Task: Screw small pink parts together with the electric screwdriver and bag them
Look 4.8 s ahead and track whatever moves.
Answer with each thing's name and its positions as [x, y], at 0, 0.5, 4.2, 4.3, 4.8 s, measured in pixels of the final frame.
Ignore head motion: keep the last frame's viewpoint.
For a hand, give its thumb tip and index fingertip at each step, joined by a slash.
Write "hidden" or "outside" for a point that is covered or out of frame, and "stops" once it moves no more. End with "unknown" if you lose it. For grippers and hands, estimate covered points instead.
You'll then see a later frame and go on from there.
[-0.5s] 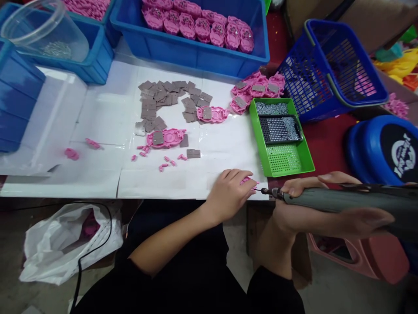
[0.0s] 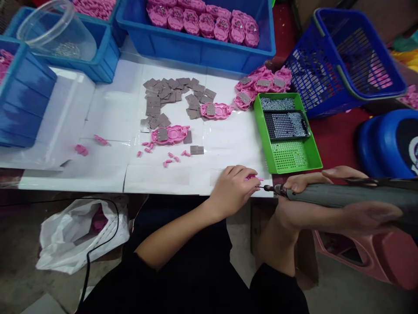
grey electric screwdriver: [359, 194] [352, 191] outside outside outside
pink plastic toy body with grey plate: [170, 134] [170, 134] [258, 177] [258, 177] [264, 183]
left hand: [257, 186]/[257, 183] [258, 185]/[260, 181] [256, 183]/[263, 173] [258, 183]/[263, 174] [267, 187]/[269, 184]

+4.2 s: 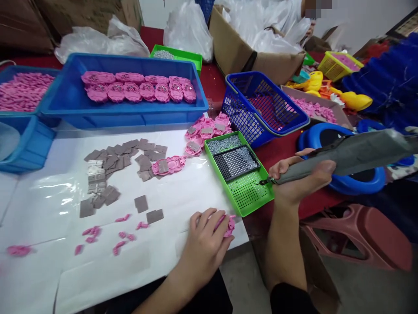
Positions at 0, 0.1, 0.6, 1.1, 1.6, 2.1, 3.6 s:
grey electric screwdriver: [343, 155] [341, 157] [336, 159] [343, 241] [325, 256] [364, 194] [356, 213]
pink plastic toy body with grey plate: [225, 226] [226, 225] [231, 235] [230, 238] stops
left hand: [227, 230]/[230, 217] [229, 230]/[231, 218] [236, 236]/[238, 230] [237, 236]/[236, 232] [236, 234]/[234, 233] [238, 237]/[237, 233] [238, 237]/[237, 232]
right hand: [333, 157]/[296, 154] [331, 159]/[294, 155] [326, 164]/[290, 158] [411, 281]/[320, 207] [296, 274]/[255, 229] [405, 203]/[314, 171] outside/[313, 186]

